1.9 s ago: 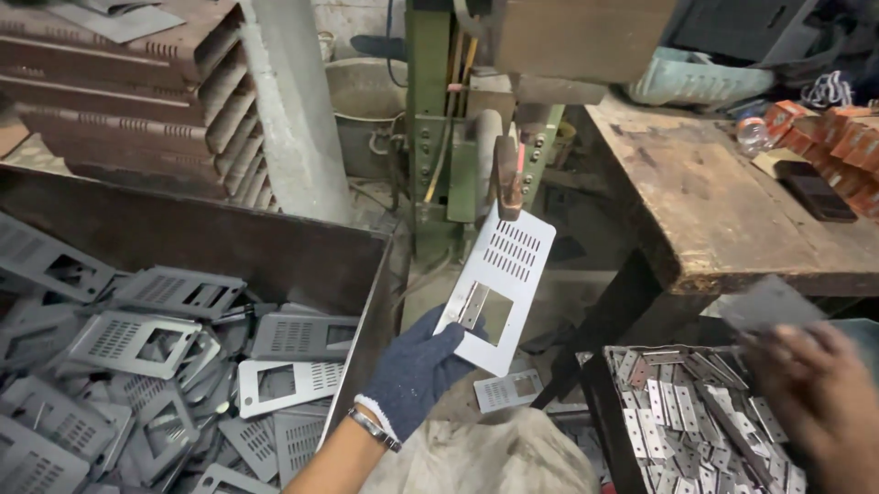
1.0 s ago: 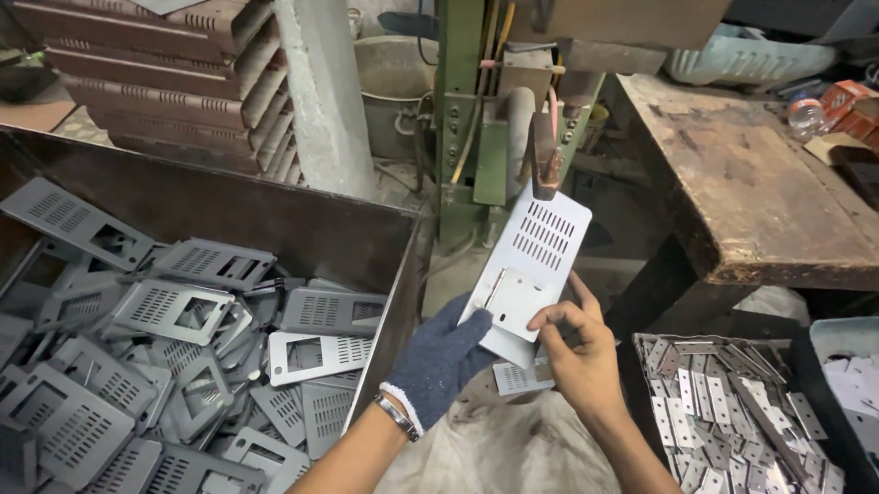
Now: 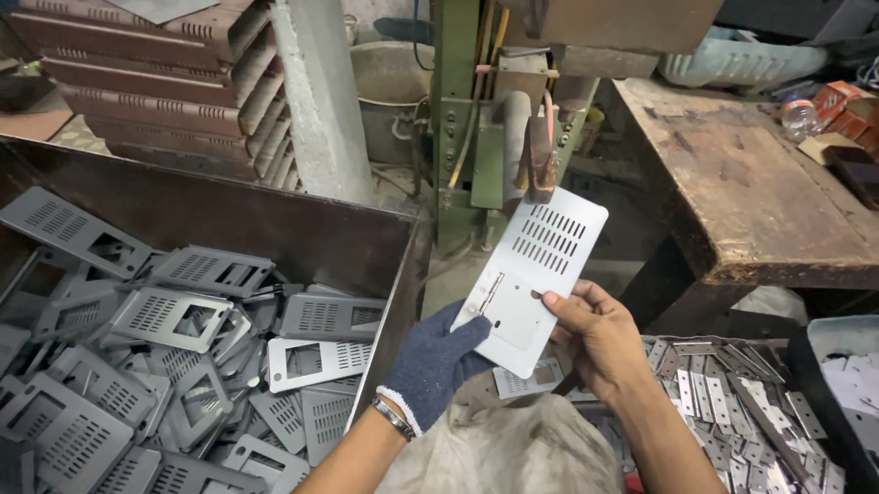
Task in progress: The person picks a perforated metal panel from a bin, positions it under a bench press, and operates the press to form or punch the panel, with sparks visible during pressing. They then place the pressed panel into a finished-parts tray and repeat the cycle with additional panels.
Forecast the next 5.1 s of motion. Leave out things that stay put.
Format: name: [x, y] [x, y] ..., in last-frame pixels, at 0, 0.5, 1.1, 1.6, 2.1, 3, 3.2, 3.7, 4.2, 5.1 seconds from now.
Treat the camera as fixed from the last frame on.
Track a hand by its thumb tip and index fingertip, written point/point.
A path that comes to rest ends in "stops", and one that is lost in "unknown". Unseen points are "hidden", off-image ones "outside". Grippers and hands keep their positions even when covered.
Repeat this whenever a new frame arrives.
perforated gray metal panel: [532, 281] [531, 280] [530, 280] [533, 283] [604, 218] [570, 154] [569, 153] [568, 149] [567, 157] [569, 148]
small gray metal cover plate: [519, 310] [517, 309] [517, 310] [521, 313] [588, 254] [565, 163] [564, 164] [569, 161] [566, 171] [572, 159]
left hand: [482, 321]/[494, 305] [481, 320]/[493, 305] [479, 320]/[490, 304] [483, 320]/[493, 302] [542, 259]/[557, 250] [530, 170]/[541, 165] [527, 172]/[533, 168] stops
right hand: [552, 296]/[555, 288] [550, 296]/[554, 288] [549, 296]/[555, 288] [552, 299]/[560, 292] [628, 239]/[635, 230] [600, 151]/[599, 149] [597, 147]/[590, 146] [600, 137]/[591, 142] [600, 146]/[595, 144] [605, 136]/[595, 139]

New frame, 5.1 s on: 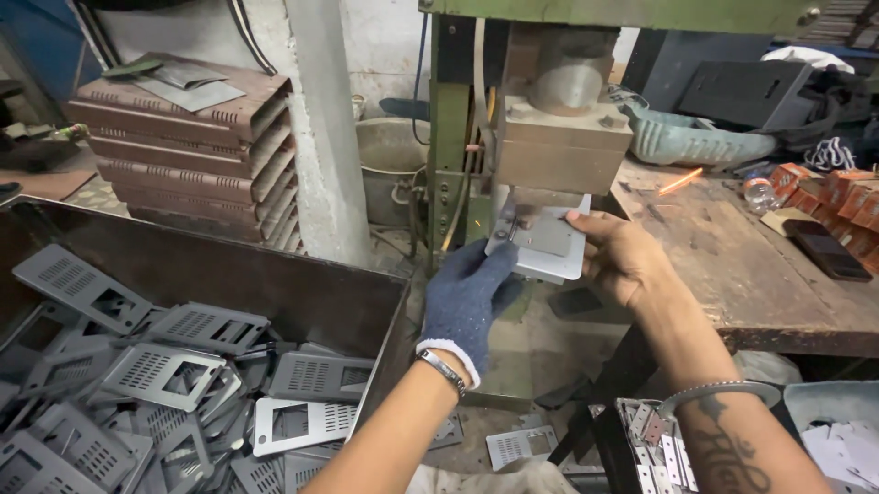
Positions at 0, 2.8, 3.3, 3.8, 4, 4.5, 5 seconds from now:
perforated gray metal panel: hidden hidden [236, 369] [395, 337] [454, 348] [459, 357] [448, 355]
left hand: [504, 248]/[507, 245] outside [217, 405]/[220, 391] [388, 362]/[386, 325] [448, 373]/[451, 350] [457, 387]/[461, 363] [446, 389]/[447, 364]

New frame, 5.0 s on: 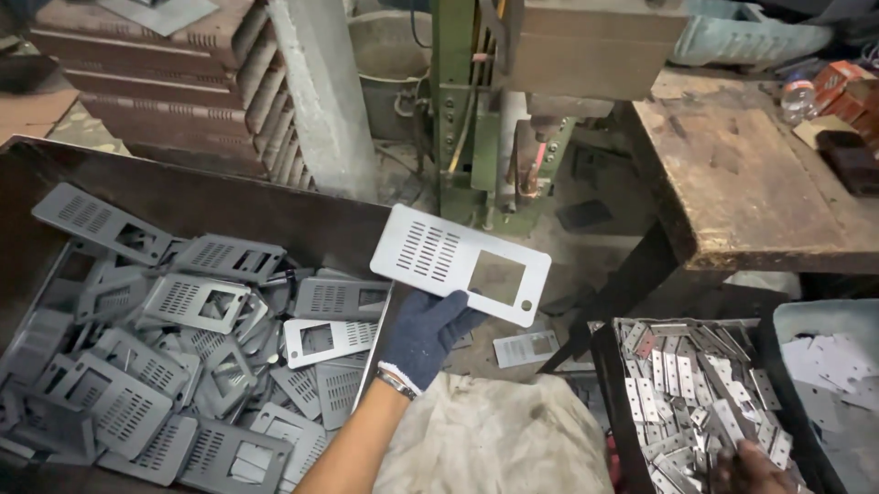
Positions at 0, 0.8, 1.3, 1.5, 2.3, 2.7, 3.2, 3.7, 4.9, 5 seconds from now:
perforated gray metal panel: [460, 265] [471, 260] [476, 255] [467, 241] [485, 216] [484, 208] [488, 186] [491, 140] [491, 143] [489, 132]
small steel hinge: [729, 425] [503, 298] [501, 296] [500, 267] [529, 243] [531, 232] [535, 207] [535, 153] [543, 158] [545, 147]
left hand: [459, 296]/[459, 273] [473, 300]/[474, 276] [471, 297]/[474, 277] [465, 276]/[465, 250] [468, 247]/[481, 235] [470, 243]/[475, 227] [478, 222]/[482, 213] [484, 160]/[476, 154] [457, 159]/[457, 153] [456, 151]/[452, 145]
right hand: [752, 447]/[748, 448] [522, 307]/[521, 296] [520, 311]/[522, 301] [552, 286]/[564, 271] [580, 265]/[575, 254] [583, 251]/[575, 242] [591, 218]/[580, 221] [583, 159]/[583, 164] [589, 157]/[586, 170] [591, 149]/[587, 161]

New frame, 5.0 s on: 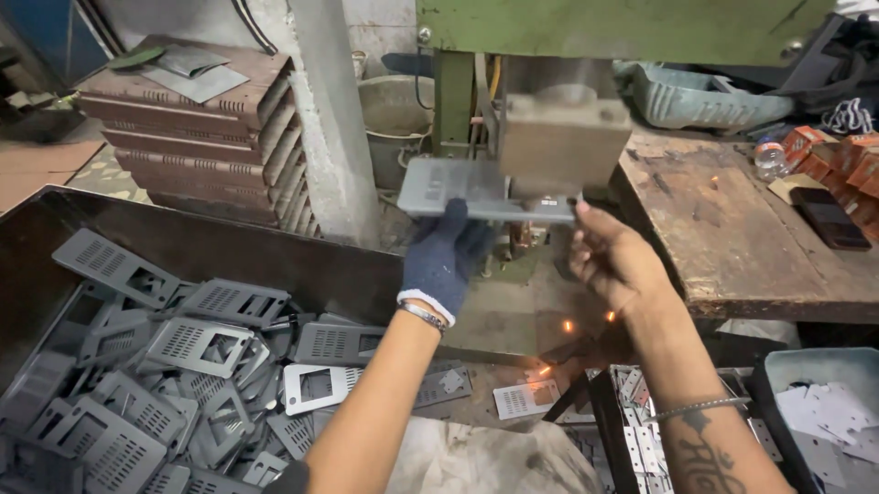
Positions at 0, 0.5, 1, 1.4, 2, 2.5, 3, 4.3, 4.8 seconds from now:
perforated gray metal panel: [489, 192] [500, 174] [498, 193] [502, 199] [505, 199] [493, 195] [475, 198] [579, 479] hidden
small steel hinge: [541, 206] [543, 190] [539, 200] [542, 208] [546, 209] [534, 210] [514, 207] hidden hidden
left hand: [459, 210]/[456, 203] [463, 183]/[462, 178] [470, 207]/[469, 206] [473, 212]/[472, 212] [476, 215]/[473, 210] [470, 212]/[464, 204] [441, 212]/[439, 215] [529, 466]/[530, 458] unknown
right hand: [584, 208]/[580, 219] [591, 194]/[590, 203] [590, 203]/[590, 214] [591, 212]/[590, 220] [594, 214]/[592, 220] [582, 218]/[584, 227] [559, 212]/[559, 219] [793, 430]/[814, 438] [784, 410]/[842, 414]

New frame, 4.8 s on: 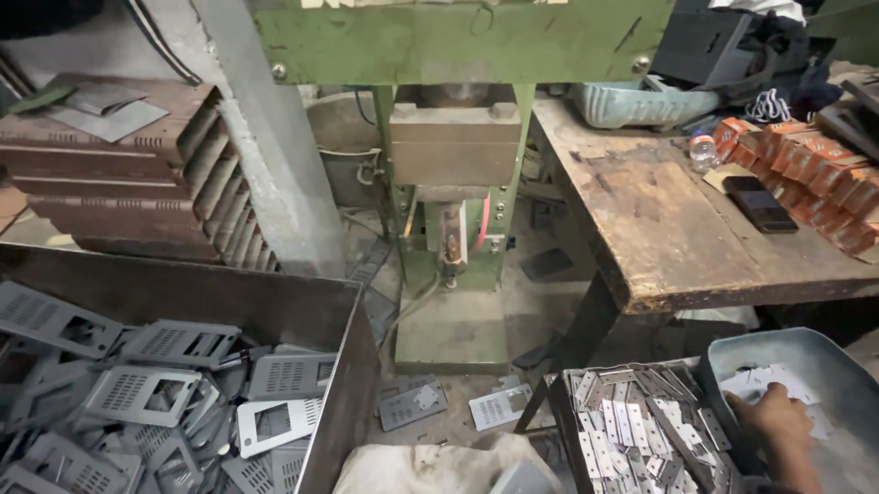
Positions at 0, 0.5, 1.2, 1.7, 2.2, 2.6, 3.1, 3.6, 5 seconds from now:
perforated gray metal panel: hidden hidden [451, 352] [450, 354] [448, 355] [447, 352] [446, 353] [445, 351] [488, 339]
small steel hinge: hidden hidden [422, 377] [418, 376] [414, 375] [413, 374] [411, 374] [412, 372] [449, 361]
small gray metal cover plate: hidden [750, 401] [448, 386] [442, 388] [438, 387] [437, 383] [436, 382] [437, 380] [475, 373]
right hand: [724, 393]/[776, 390] [765, 390]/[772, 380] [469, 381]/[471, 364] [472, 375]/[493, 353] [469, 373]/[479, 357] [468, 369]/[478, 355] [467, 369]/[476, 356] [468, 366]/[476, 353] [516, 359]/[523, 347]

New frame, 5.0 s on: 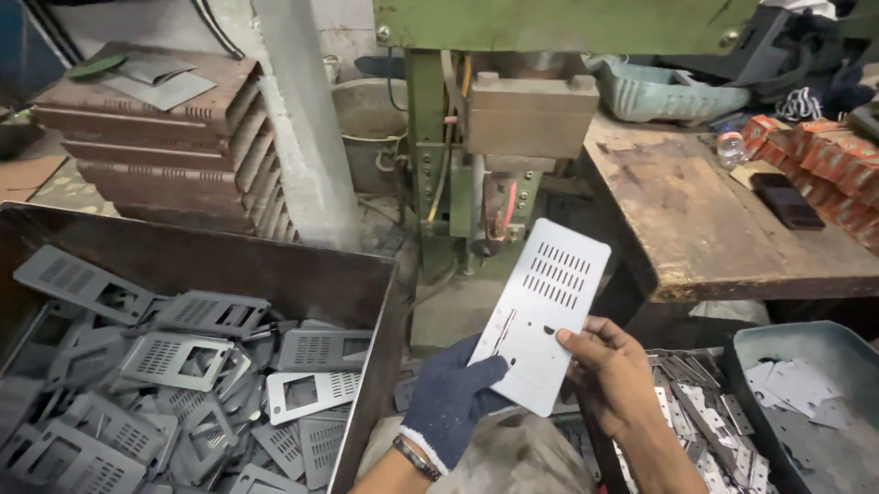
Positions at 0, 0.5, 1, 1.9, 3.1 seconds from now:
perforated gray metal panel: [541, 314] [528, 222] [515, 223] stops
small steel hinge: [503, 333] [495, 230] [488, 225] hidden hidden
small gray metal cover plate: [529, 346] [524, 236] [518, 230] [517, 223] [520, 219]
left hand: [498, 361]/[511, 339] [498, 251]/[505, 242] [493, 237]/[498, 232] [492, 229]/[492, 223] [488, 233]/[486, 223]
right hand: [567, 334]/[571, 324] [558, 221]/[562, 219] [543, 207]/[543, 205] [548, 198]/[546, 198] [556, 195]/[554, 190]

